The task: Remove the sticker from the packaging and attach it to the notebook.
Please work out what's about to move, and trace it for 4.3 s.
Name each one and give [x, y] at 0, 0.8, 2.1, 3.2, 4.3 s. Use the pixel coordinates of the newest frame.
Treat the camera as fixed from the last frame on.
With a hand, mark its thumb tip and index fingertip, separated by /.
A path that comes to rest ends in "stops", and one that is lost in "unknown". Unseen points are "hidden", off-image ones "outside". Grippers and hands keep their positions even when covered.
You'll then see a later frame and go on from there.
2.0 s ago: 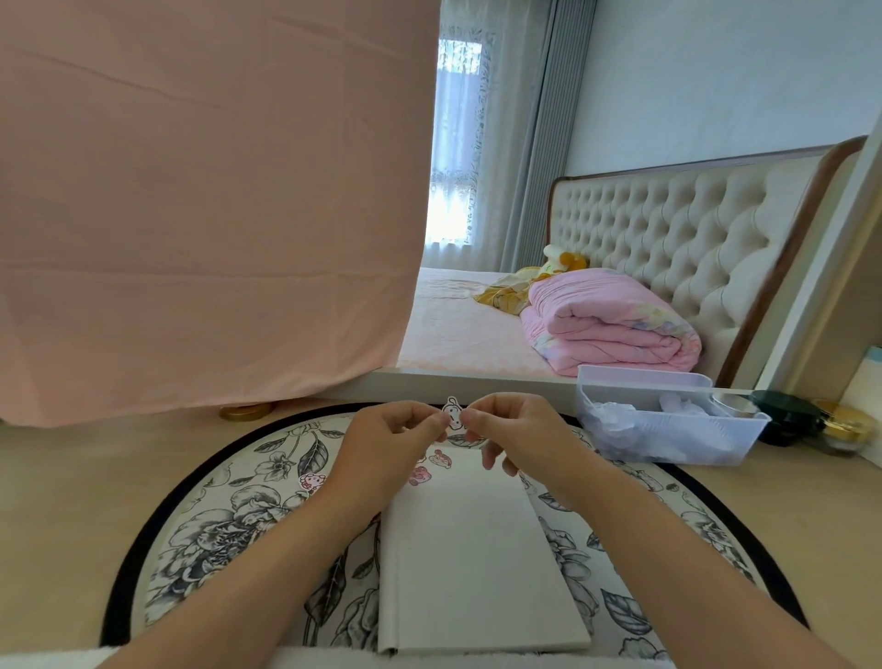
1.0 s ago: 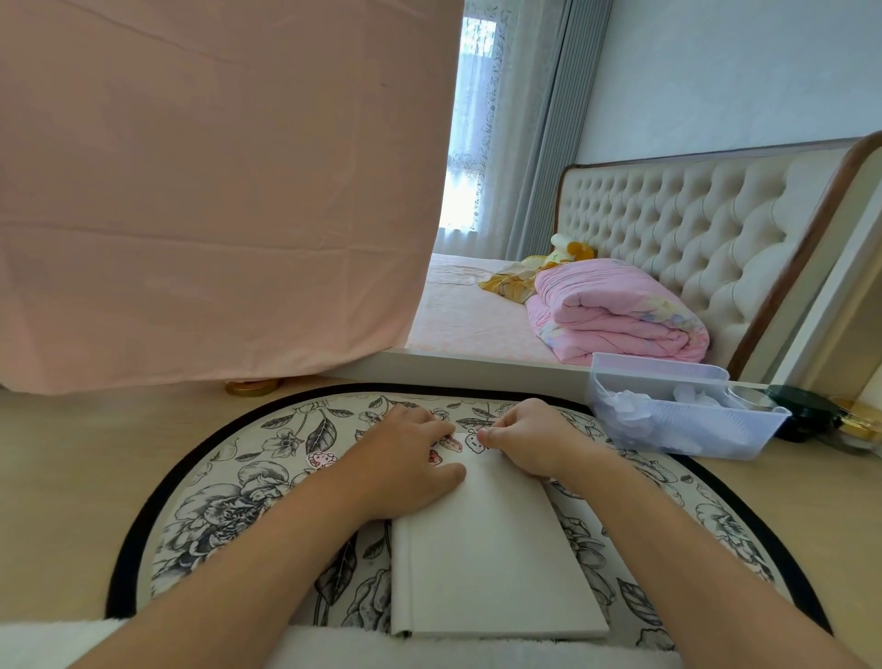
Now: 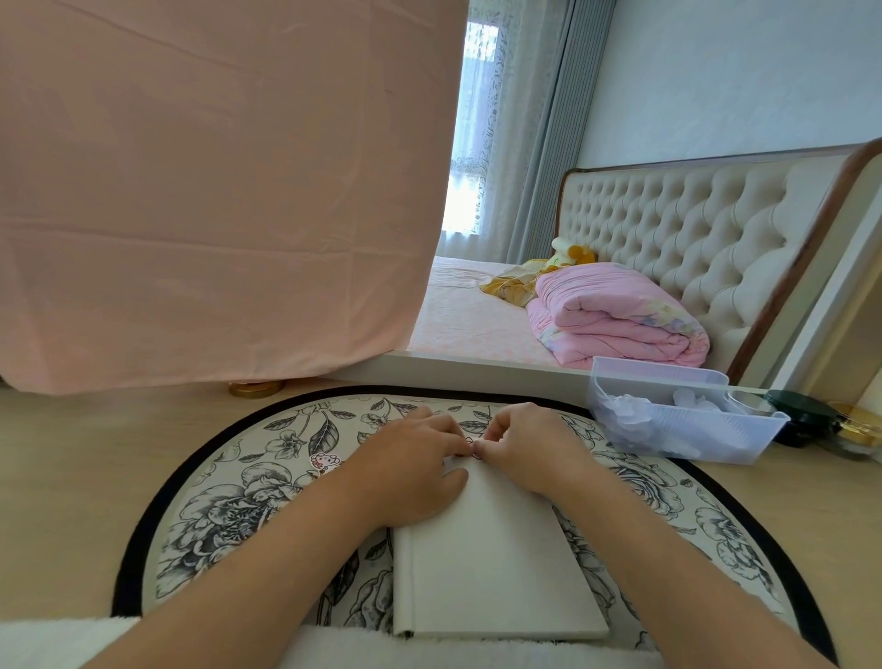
pink cartoon sticker: hidden hidden hidden [341, 473] [361, 428]
left hand: [470, 459]/[485, 441] [465, 455]/[469, 447] [472, 463]/[487, 448] [336, 464]/[348, 434] [348, 426]/[348, 429]
right hand: [471, 441]/[487, 445] [488, 461]/[479, 460] [491, 474]/[481, 453] [338, 468]/[348, 445] [376, 404]/[368, 427]

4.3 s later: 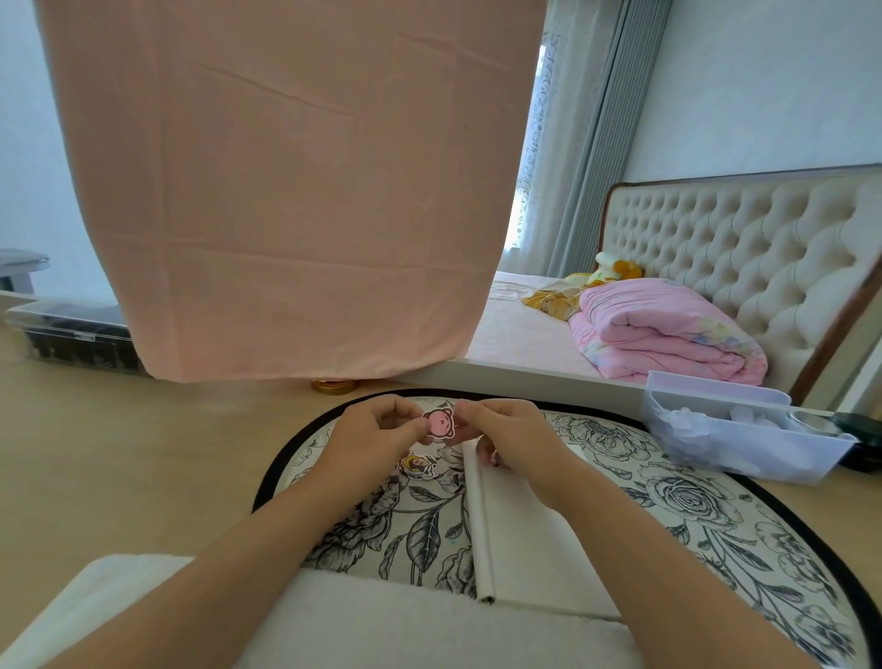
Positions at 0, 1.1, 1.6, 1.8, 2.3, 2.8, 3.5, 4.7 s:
pink cartoon sticker: [440, 423] [560, 423] [549, 433] [549, 434] [544, 423] [535, 427] stops
left hand: [428, 421]/[428, 423] [552, 410]/[560, 420] [546, 426]/[553, 435] [545, 424]/[556, 435] [550, 415]/[548, 424] [538, 418]/[540, 427] stops
right hand: [454, 402]/[446, 423] [572, 410]/[568, 420] [556, 422]/[550, 429] [554, 422]/[551, 429] [553, 411]/[544, 421] [549, 409]/[538, 424] [543, 422]/[549, 436] [548, 422]/[541, 434]

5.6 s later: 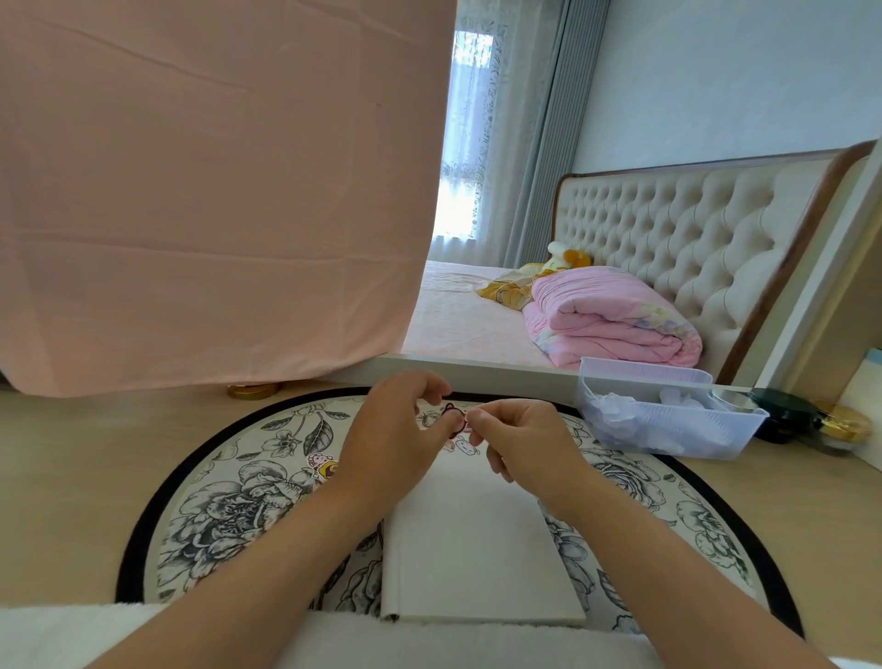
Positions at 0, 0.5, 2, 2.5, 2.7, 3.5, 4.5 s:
pink cartoon sticker: [455, 419] [459, 419] [538, 384] [568, 388] [557, 390] [453, 404] [449, 403]
left hand: [460, 412]/[453, 396] [460, 413]/[460, 424] [528, 380]/[531, 391] [549, 391]/[554, 410] [538, 390]/[542, 407] [440, 412]/[450, 429] [435, 404]/[442, 412]
right hand: [473, 412]/[464, 432] [466, 413]/[460, 428] [548, 381]/[543, 386] [636, 380]/[634, 382] [633, 375]/[628, 368] [463, 412]/[464, 415] [470, 401]/[476, 399]

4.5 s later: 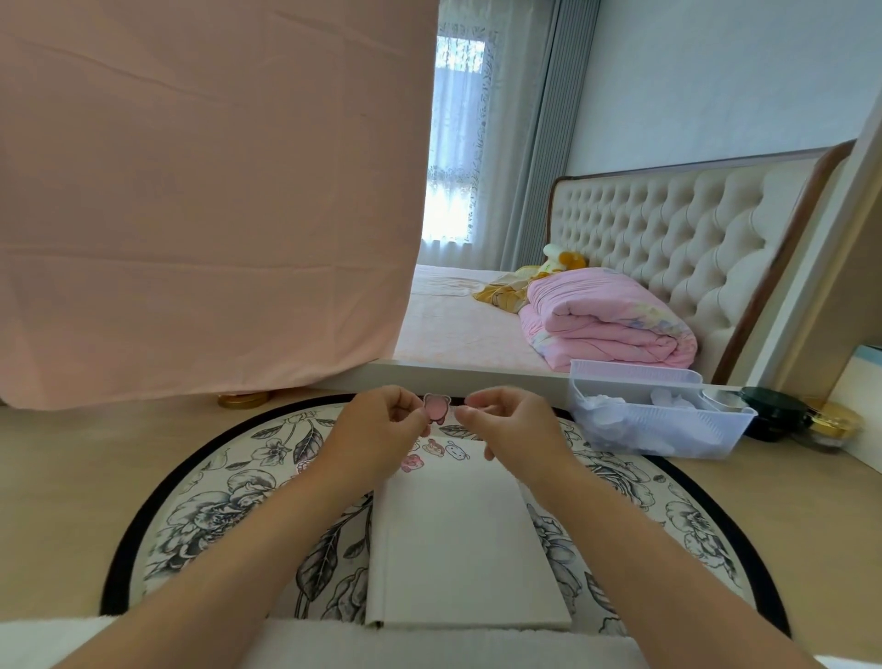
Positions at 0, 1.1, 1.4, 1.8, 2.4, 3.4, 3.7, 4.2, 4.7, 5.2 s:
pink cartoon sticker: [437, 408] [447, 461] [440, 467] stops
left hand: [423, 410]/[429, 418] [414, 447]/[422, 425] [411, 448]/[419, 431] [413, 446]/[420, 428] [431, 476]/[458, 471] [447, 492]/[447, 495] [434, 477]/[436, 482] [440, 488]/[446, 452] [429, 471]/[437, 455] [295, 455]/[318, 439]
right hand: [457, 406]/[464, 404] [456, 450]/[473, 459] [448, 458]/[465, 473] [446, 466]/[450, 473] [462, 450]/[460, 420] [464, 490]/[438, 455] [467, 487]/[450, 481] [464, 493]/[446, 467] [467, 485]/[454, 467] [365, 466]/[347, 448]

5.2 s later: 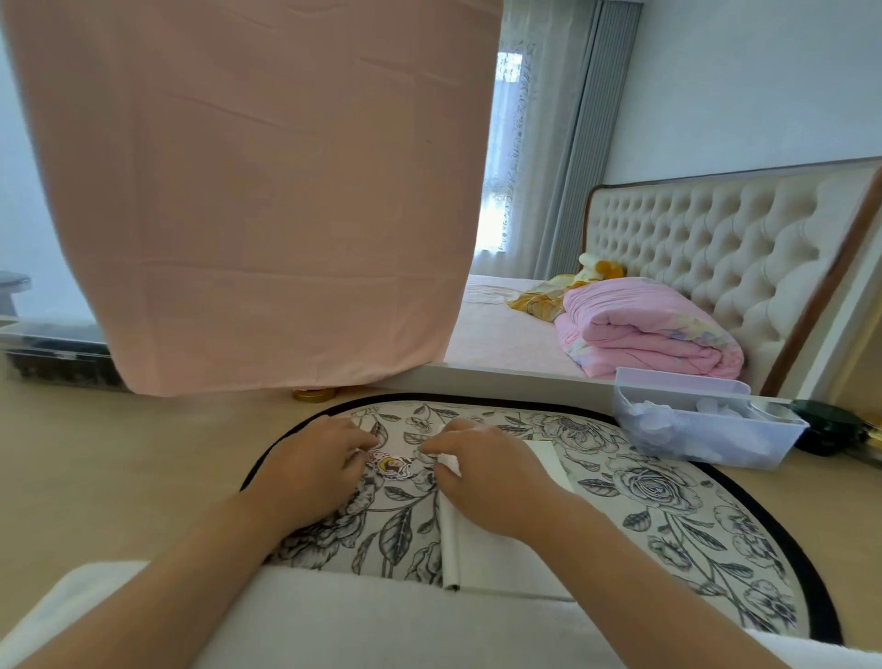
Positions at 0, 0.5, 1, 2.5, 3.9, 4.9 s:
round blue and red sticker: hidden hidden [392, 449] [435, 433] [523, 413] [521, 406]
left hand: [369, 442]/[386, 430] [309, 434]/[335, 428] [375, 442]/[390, 433] [437, 431]/[436, 426] [522, 407]/[528, 416] [519, 400]/[519, 408]
right hand: [433, 453]/[414, 438] [375, 460]/[382, 442] [383, 446]/[393, 459] [451, 428]/[440, 431] [525, 409]/[531, 416] [524, 399]/[523, 411]

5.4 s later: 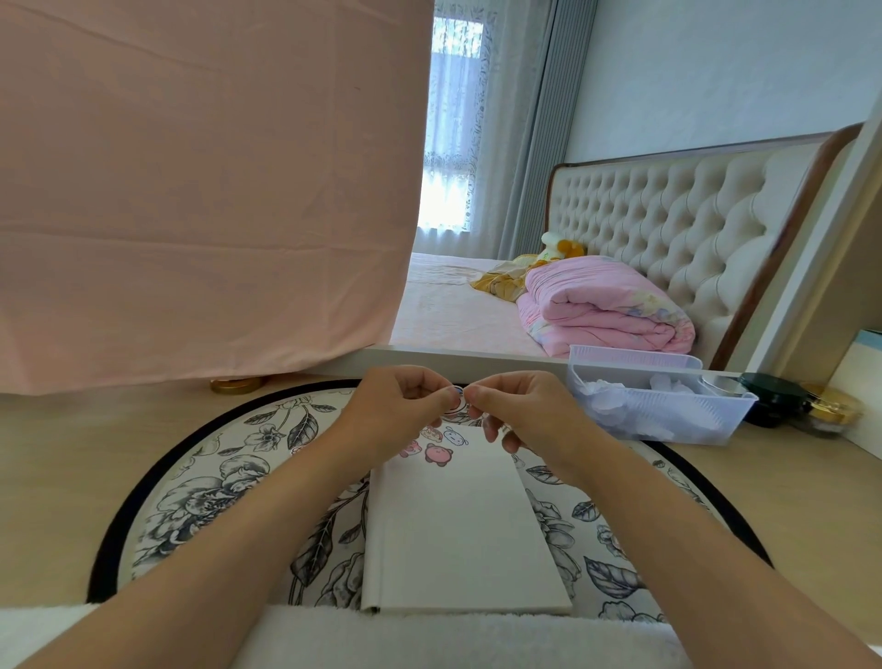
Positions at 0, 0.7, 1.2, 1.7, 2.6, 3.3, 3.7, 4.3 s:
right hand: [469, 392]/[462, 404] [467, 393]/[461, 408] [476, 407]/[468, 427] [475, 396]/[465, 412] [467, 393]/[459, 399] stops

